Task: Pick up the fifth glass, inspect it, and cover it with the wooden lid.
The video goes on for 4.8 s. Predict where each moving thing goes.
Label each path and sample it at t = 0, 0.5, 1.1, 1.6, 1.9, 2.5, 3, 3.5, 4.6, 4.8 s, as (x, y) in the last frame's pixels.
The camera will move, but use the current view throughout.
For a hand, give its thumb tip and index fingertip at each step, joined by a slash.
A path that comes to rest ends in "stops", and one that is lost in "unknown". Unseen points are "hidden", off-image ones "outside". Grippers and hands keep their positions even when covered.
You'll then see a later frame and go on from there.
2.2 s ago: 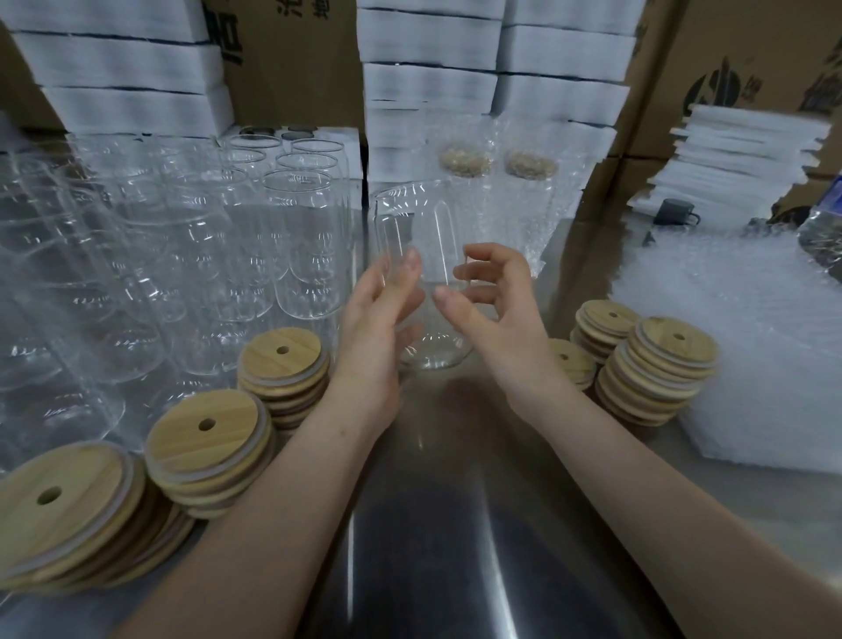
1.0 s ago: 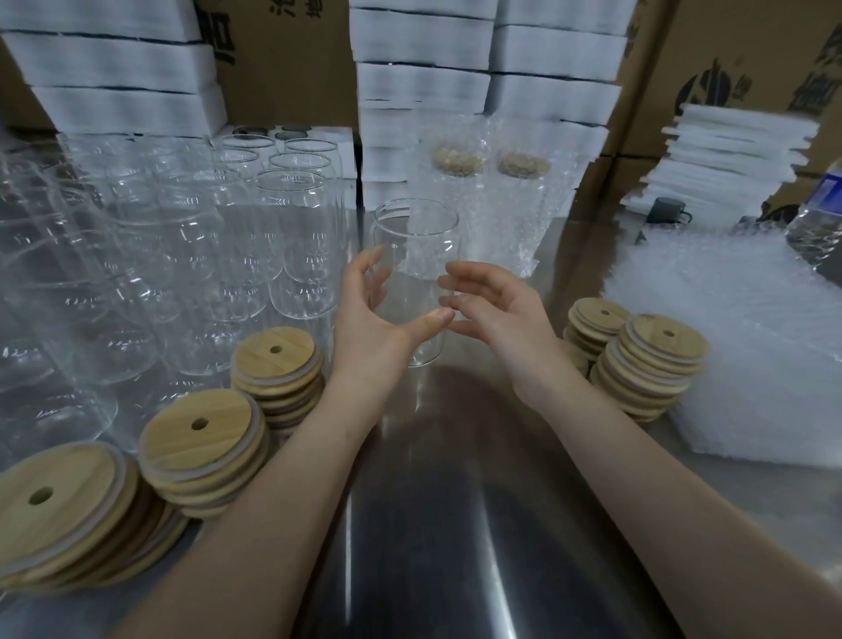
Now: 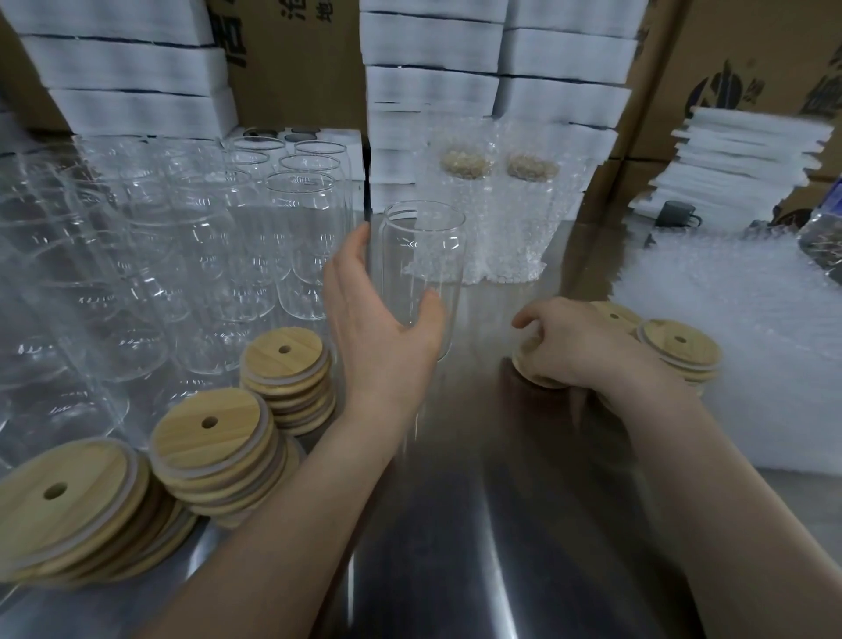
round wooden lid: (542, 362) (517, 286) (531, 270) (522, 270) (526, 258) (531, 270) (515, 250) (499, 278) (503, 279) (516, 271)
left hand: (432, 288)/(366, 224) (439, 287)/(365, 231) (459, 311)/(376, 248) (455, 311)/(378, 253) stops
right hand: (522, 345)/(509, 313) (522, 256)/(490, 257) (492, 287)/(493, 235) (529, 236)/(485, 240) (497, 269)/(506, 209) (555, 210)/(510, 222) (545, 216)/(484, 188) (507, 226)/(450, 249) (483, 248)/(472, 229) (540, 215)/(496, 220)

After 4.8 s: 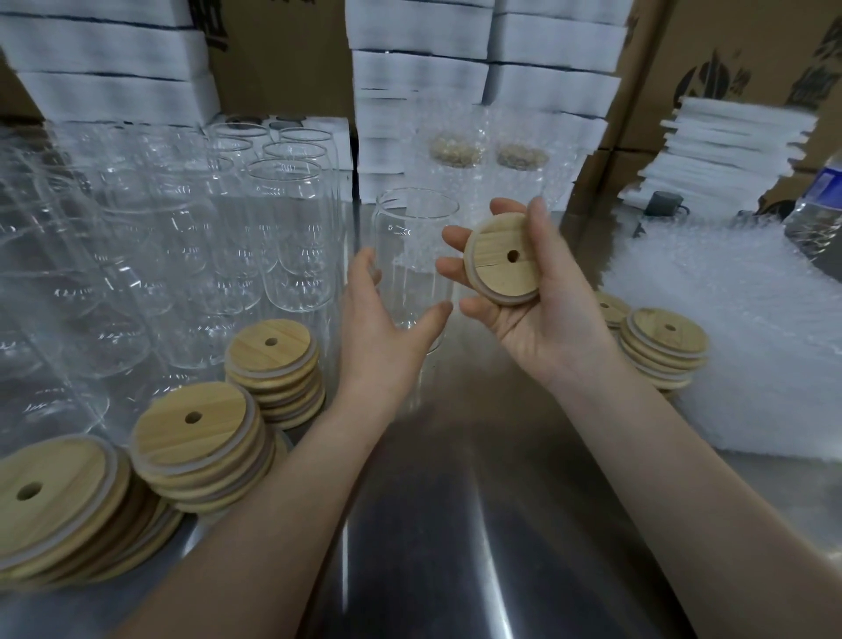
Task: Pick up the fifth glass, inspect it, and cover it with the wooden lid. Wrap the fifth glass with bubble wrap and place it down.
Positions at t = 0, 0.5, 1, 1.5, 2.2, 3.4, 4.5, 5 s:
clear drinking glass: (413, 269) (415, 265) (413, 268) (411, 269) (388, 261) (378, 257) stops
round wooden lid: (507, 258) (466, 168) (411, 200) (408, 207) (389, 196) (378, 186) stops
bubble wrap pouch: hidden hidden hidden hidden (750, 279) (622, 257) (499, 322) (495, 330)
left hand: (448, 300)/(370, 242) (451, 315)/(372, 245) (450, 316)/(373, 246) (449, 317)/(373, 248) (427, 308)/(331, 245) (409, 290)/(418, 243) (444, 335)/(463, 315) (436, 307)/(427, 300)
right hand: (531, 201)/(486, 207) (416, 142)/(398, 132) (380, 187)/(371, 202) (374, 186)/(361, 194) (619, 227)/(631, 214) (545, 194)/(519, 158) (426, 313)/(444, 291) (443, 305)/(427, 300)

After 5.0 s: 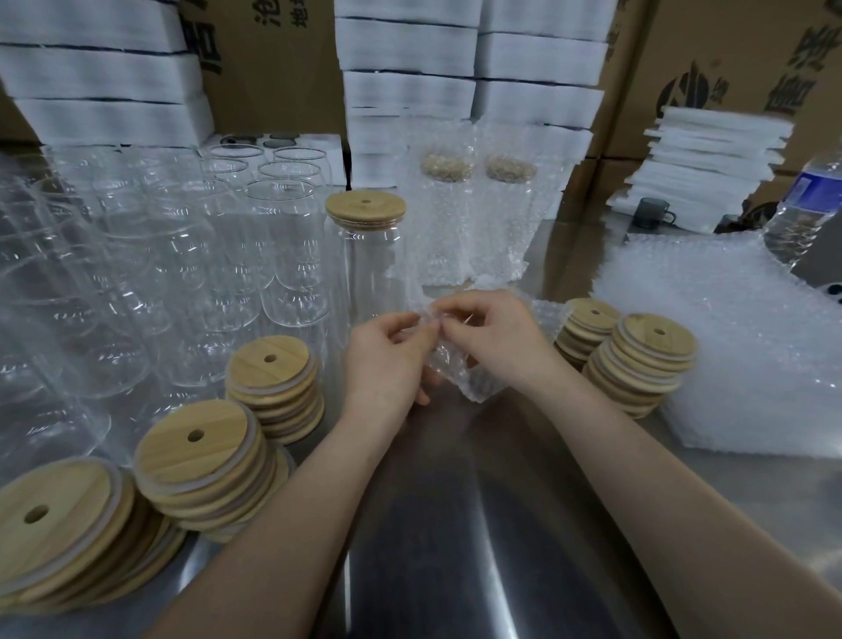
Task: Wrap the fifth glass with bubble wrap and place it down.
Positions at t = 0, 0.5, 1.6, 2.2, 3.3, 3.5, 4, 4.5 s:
clear drinking glass: (367, 274) (367, 274) (367, 272) (463, 221) (494, 243) (481, 247) (447, 259) (468, 247)
round wooden lid: (366, 207) (366, 207) (364, 205) (554, 155) (547, 172) (534, 179) (476, 197) (521, 172)
bubble wrap pouch: (489, 340) (477, 320) (471, 350) (474, 336) (458, 300) (450, 296) (429, 280) (442, 271)
left hand: (431, 319)/(422, 312) (401, 336)/(414, 352) (413, 340)/(427, 323) (409, 344)/(426, 339) (513, 346)/(425, 243) (476, 342)/(392, 234) (478, 304)/(368, 220) (462, 331)/(387, 245)
right hand: (438, 317)/(422, 313) (512, 267)/(494, 257) (333, 257)/(384, 161) (541, 179)/(524, 176) (513, 200)/(563, 173) (500, 205)/(555, 179) (440, 245)/(501, 193) (480, 208)/(548, 169)

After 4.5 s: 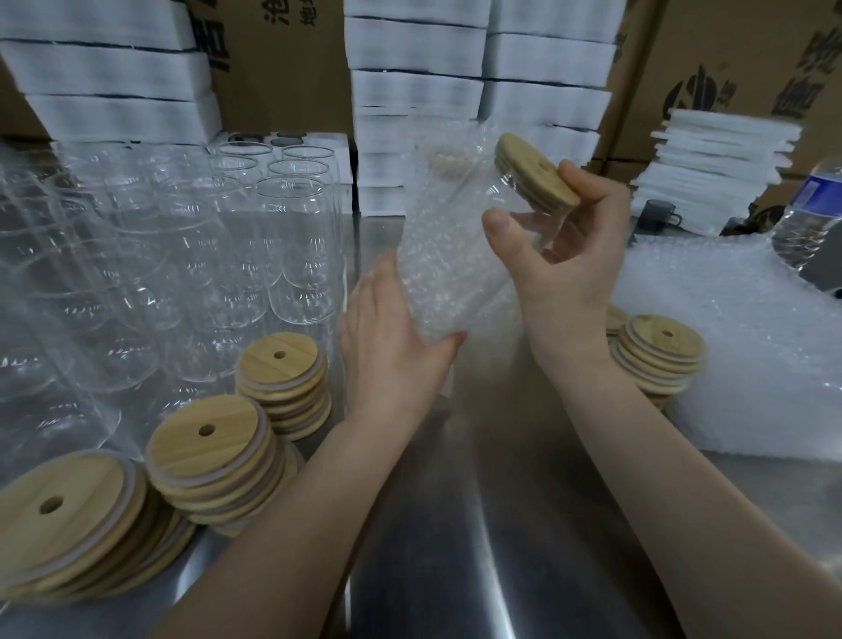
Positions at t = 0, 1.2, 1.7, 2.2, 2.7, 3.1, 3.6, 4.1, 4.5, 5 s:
clear drinking glass: (480, 246) (430, 296) (434, 296) (425, 295) (437, 294) (438, 299) (433, 300) (433, 299) (441, 295) (451, 293)
round wooden lid: (537, 171) (434, 222) (437, 222) (425, 222) (445, 223) (443, 230) (435, 232) (435, 231) (443, 222) (461, 219)
bubble wrap pouch: (450, 270) (430, 281) (438, 271) (428, 269) (431, 261) (437, 271) (435, 278) (435, 294) (441, 289) (452, 287)
left hand: (469, 330)/(396, 243) (458, 301)/(389, 249) (424, 297)/(397, 260) (398, 345)/(401, 291) (395, 323)/(400, 289) (399, 241)/(397, 218) (379, 229)/(364, 197) (380, 253)/(374, 241) (387, 267)/(391, 236) (416, 296)/(431, 234)
right hand: (492, 207)/(559, 169) (482, 224)/(462, 203) (496, 255)/(510, 191) (487, 247)/(474, 239) (488, 230)/(477, 203) (490, 223)/(495, 215) (498, 227)/(495, 196) (494, 252)/(505, 245) (497, 261)/(483, 237) (412, 247)/(481, 221)

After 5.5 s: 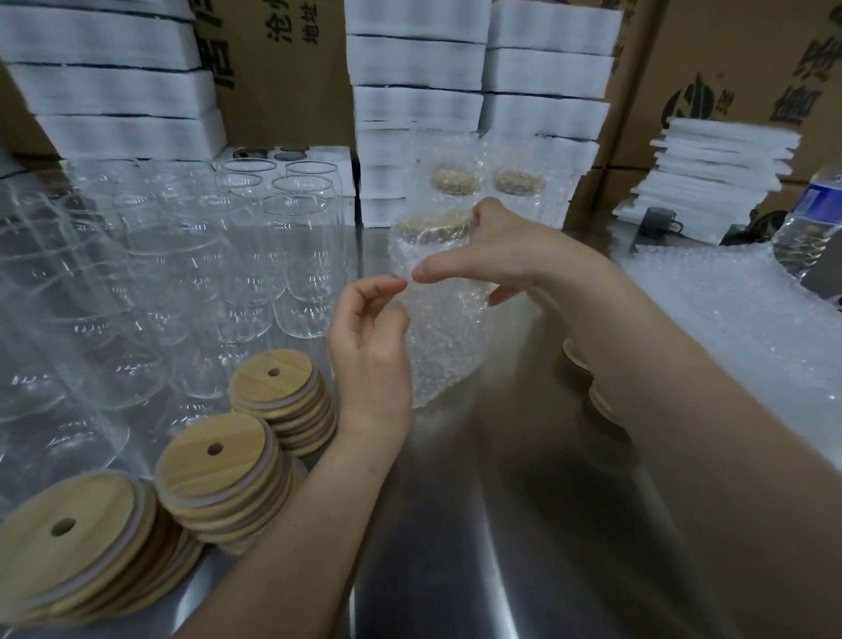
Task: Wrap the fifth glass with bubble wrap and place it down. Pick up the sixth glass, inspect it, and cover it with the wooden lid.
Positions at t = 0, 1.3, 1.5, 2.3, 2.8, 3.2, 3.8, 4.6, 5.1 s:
clear drinking glass: (438, 306) (373, 213) (378, 217) stops
round wooden lid: (435, 227) (372, 155) (373, 164) stops
bubble wrap pouch: (438, 303) (374, 213) (378, 215) (379, 214) (381, 206) stops
clear drinking glass: (301, 267) (301, 267) (301, 267) (301, 267) (303, 265) (390, 268) (412, 279) (426, 287) (441, 303)
left hand: (400, 316)/(402, 289) (410, 354)/(430, 350) (409, 354)/(431, 350) (410, 356)/(430, 348) (403, 350)/(426, 340) (401, 335)/(376, 285) (452, 324)/(376, 271) (459, 329)/(388, 266) (452, 340)/(400, 269)
right hand: (407, 266)/(457, 213) (344, 171)/(402, 147) (356, 184)/(405, 149) (388, 180)/(375, 142) (299, 224)/(313, 219) (393, 226)/(416, 218) (438, 259)/(462, 204) (466, 245)/(445, 236) (457, 239)/(470, 257)

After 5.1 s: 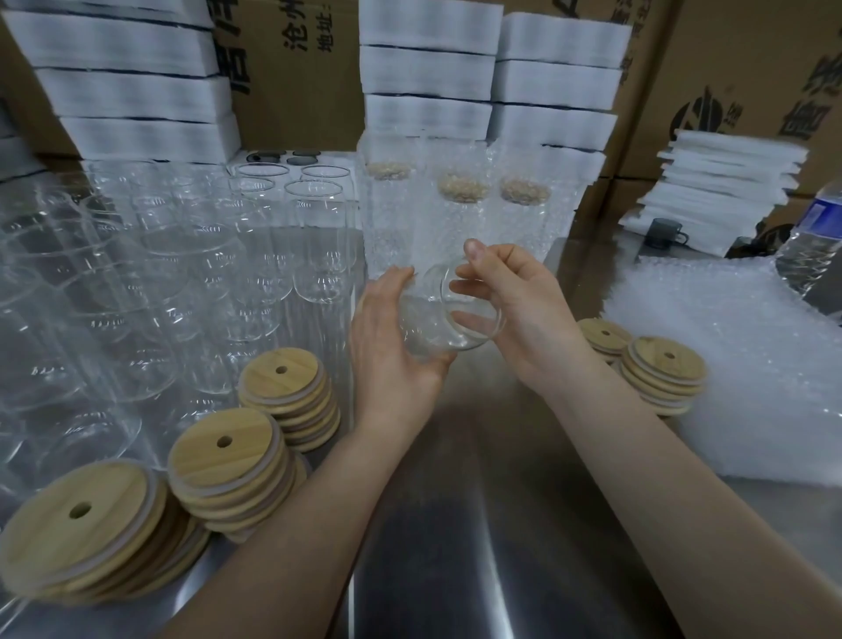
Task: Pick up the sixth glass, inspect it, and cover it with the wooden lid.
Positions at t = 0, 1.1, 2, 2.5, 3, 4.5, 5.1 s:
clear drinking glass: (445, 308) (451, 305) (462, 314) (411, 299) (417, 307) (411, 305) (424, 308)
left hand: (455, 345)/(406, 274) (479, 350)/(417, 273) (480, 356)/(433, 274) (395, 274)/(434, 297) (379, 267)/(448, 294) (359, 279)/(460, 298) (373, 282)/(454, 289)
right hand: (462, 247)/(474, 265) (482, 321)/(456, 248) (453, 276)/(469, 261) (470, 276)/(456, 270) (398, 357)/(423, 273) (391, 355)/(426, 267) (443, 273)/(440, 266)

